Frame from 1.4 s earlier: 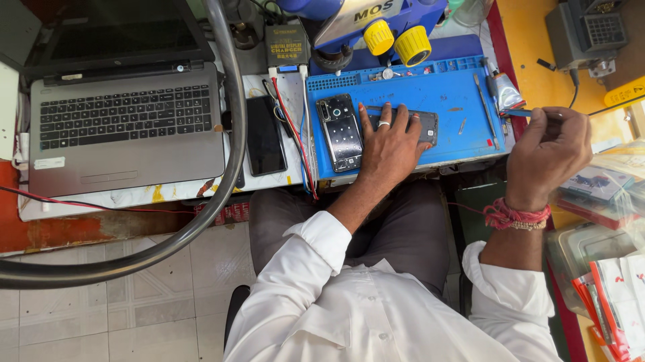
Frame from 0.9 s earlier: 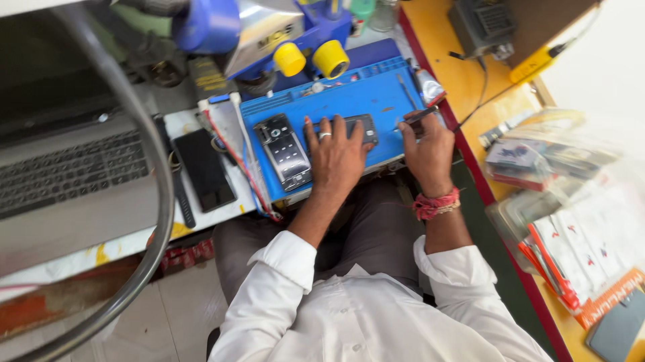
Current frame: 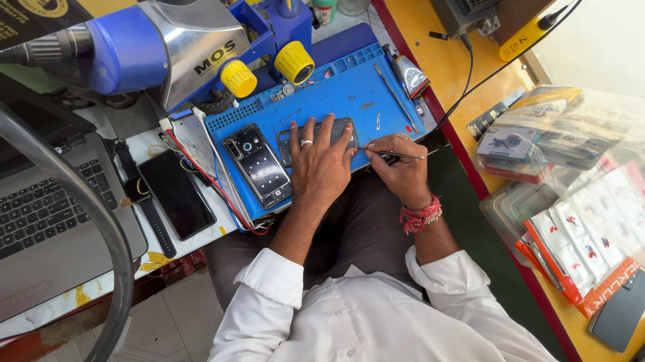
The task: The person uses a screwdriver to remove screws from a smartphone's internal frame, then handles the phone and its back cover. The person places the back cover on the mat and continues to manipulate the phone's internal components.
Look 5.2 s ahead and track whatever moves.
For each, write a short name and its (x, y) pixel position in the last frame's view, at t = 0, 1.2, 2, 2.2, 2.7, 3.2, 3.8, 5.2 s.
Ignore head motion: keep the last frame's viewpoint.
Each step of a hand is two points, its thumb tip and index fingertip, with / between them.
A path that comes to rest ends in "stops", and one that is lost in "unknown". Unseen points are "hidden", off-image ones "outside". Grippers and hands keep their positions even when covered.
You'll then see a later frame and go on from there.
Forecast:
thin metal hand tool: (391, 154) (395, 148) (393, 147) (392, 146) (392, 139) stops
right hand: (369, 150)/(372, 147) (368, 146)/(370, 143) (366, 142)/(369, 139) (363, 142)/(366, 139) (367, 140)/(371, 136) (362, 138)/(368, 136) stops

